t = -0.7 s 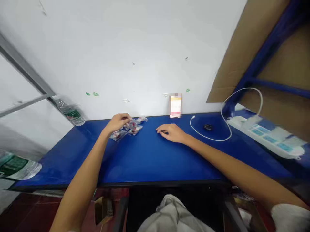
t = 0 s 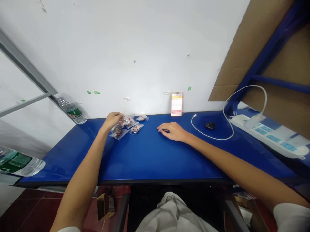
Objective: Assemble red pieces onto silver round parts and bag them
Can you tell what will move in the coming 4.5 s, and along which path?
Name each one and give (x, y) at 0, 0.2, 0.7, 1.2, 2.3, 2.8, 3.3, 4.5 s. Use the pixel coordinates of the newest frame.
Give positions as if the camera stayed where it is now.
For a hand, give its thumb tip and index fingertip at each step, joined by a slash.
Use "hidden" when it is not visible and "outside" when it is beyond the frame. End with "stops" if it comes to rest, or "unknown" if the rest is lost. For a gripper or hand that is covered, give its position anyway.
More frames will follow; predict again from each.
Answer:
clear plastic bag: (141, 118) (141, 118) (141, 118) (143, 118) (143, 117) (146, 118) (155, 126) (155, 124)
left hand: (124, 115)/(124, 117) (121, 113)/(123, 115) (140, 122)/(142, 119) (141, 124)/(145, 120) (137, 118)/(139, 117) (141, 120)/(139, 114) (150, 126)/(151, 121) (152, 128)/(151, 122)
right hand: (163, 131)/(158, 133) (162, 131)/(158, 133) (162, 131)/(157, 132) (162, 131)/(157, 132) (162, 132)/(157, 133) (161, 131)/(157, 129) (159, 125)/(159, 128) (161, 122)/(158, 124)

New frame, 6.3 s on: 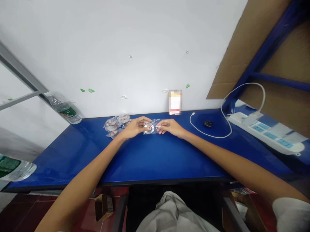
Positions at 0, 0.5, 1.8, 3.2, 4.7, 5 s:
clear plastic bag: (153, 127) (152, 127) (153, 125) (156, 122) (149, 113) (149, 113)
left hand: (152, 129)/(151, 122) (151, 129)/(151, 122) (153, 129)/(152, 123) (154, 121)/(155, 120) (155, 120)/(151, 119) (155, 119)/(154, 116)
right hand: (157, 127)/(157, 127) (157, 125)/(156, 127) (160, 120)/(161, 118) (159, 125)/(156, 125) (164, 122)/(166, 124) (163, 121)/(162, 119)

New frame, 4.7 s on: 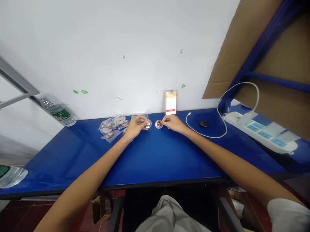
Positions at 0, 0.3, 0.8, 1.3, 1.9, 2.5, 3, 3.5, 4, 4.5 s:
silver round part: (148, 124) (151, 122) (151, 121) (152, 123) (141, 116) (149, 122) (155, 122) stops
small red piece: hidden hidden (150, 119) (155, 126) (148, 132) stops
small red piece: (159, 124) hidden hidden hidden hidden hidden (159, 123) (157, 125) (145, 120) (147, 120)
left hand: (151, 122)/(147, 120) (150, 121)/(150, 117) (152, 122)/(152, 119) (157, 128)/(157, 120) (145, 116)/(142, 112) (151, 127)/(151, 120) (153, 122)/(155, 118) (156, 127)/(157, 127) (143, 121)/(143, 120) (145, 121)/(145, 120)
right hand: (160, 123)/(162, 125) (159, 122)/(158, 120) (153, 124)/(153, 125) (155, 128)/(157, 127) (149, 132)/(149, 129) (158, 131)/(159, 126) (159, 129)/(157, 122) (158, 131)/(154, 125) (164, 120)/(158, 119) (158, 124)/(153, 121)

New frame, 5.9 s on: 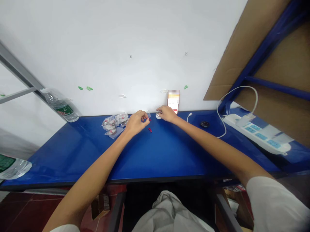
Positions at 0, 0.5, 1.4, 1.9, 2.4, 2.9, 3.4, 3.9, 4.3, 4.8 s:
clear plastic bag: hidden hidden (126, 122) (128, 123) (131, 125) (133, 126) (134, 121) (156, 122) (158, 119) (161, 117)
small red piece: (150, 130) (150, 130) (156, 131) (160, 132) (163, 135) (156, 127) stops
small red piece: (149, 119) (151, 125) (160, 132) (165, 136) (164, 137) (161, 133) (158, 129) stops
left hand: (147, 120)/(148, 119) (148, 124)/(149, 124) (152, 125)/(153, 126) (141, 118)/(142, 119) (142, 116)/(143, 117) (137, 120)/(135, 121) (134, 123)/(130, 124) (155, 121)/(157, 121) (151, 120)/(154, 118) (154, 120)/(159, 120)
right hand: (160, 113)/(156, 110) (159, 115)/(155, 114) (158, 131)/(159, 132) (160, 131)/(161, 131) (165, 139)/(168, 137) (157, 126)/(159, 127) (161, 124)/(160, 126) (155, 121)/(155, 121) (159, 119)/(160, 118) (165, 111)/(164, 112)

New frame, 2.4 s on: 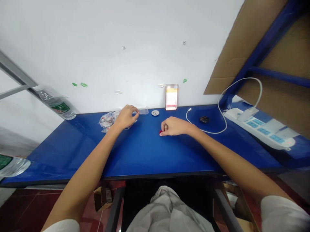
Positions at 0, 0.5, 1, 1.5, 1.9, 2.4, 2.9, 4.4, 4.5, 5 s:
clear plastic bag: (127, 122) (130, 123) (131, 118) (152, 118) (154, 115) (158, 113) (160, 111) (162, 110) (163, 108) (159, 115)
silver round part: hidden hidden hidden hidden hidden hidden hidden (155, 119) (154, 120) (132, 108)
silver round part: hidden hidden hidden hidden hidden hidden hidden (148, 125) (147, 124) (128, 111)
small red piece: (160, 131) (154, 124) stops
small red piece: (161, 133) (159, 129) (156, 126) stops
left hand: (139, 113)/(140, 114) (134, 117)/(132, 118) (130, 120)/(127, 120) (152, 118)/(154, 117) (147, 117)/(151, 114) (151, 116)/(156, 116) (152, 117)/(159, 114) (155, 120)/(157, 116) (154, 118)/(156, 116) (133, 105)/(132, 102)
right hand: (163, 135)/(166, 134) (155, 123)/(157, 124) (159, 120)/(157, 122) (151, 117)/(152, 117) (155, 115)/(157, 114) (162, 107)/(161, 108) (165, 103)/(163, 106) (168, 101)/(168, 103) (172, 98)/(172, 100) (163, 110)/(164, 111)

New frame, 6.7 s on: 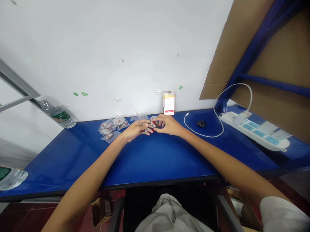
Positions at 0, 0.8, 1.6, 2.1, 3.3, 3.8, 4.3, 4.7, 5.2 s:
silver round part: (154, 124) (152, 123) (156, 116) (155, 112) (154, 118) (154, 118) (154, 118) (154, 118) hidden
silver round part: (144, 131) (146, 131) (145, 127) (142, 124) (139, 126) (144, 128) (146, 127) (149, 127) (151, 124)
left hand: (151, 126)/(153, 124) (153, 125)/(151, 127) (152, 128)/(148, 130) (147, 123)/(146, 126) (143, 117)/(147, 123) (143, 118)/(147, 121) (146, 120)/(150, 121) (147, 126)/(153, 124) (149, 125)/(150, 124)
right hand: (154, 130)/(151, 123) (152, 130)/(149, 119) (156, 121)/(154, 114) (154, 112)/(152, 111) (155, 123)/(153, 118) (145, 133)/(144, 128) (148, 133)/(146, 129) (150, 133)/(145, 123) (152, 129)/(149, 121)

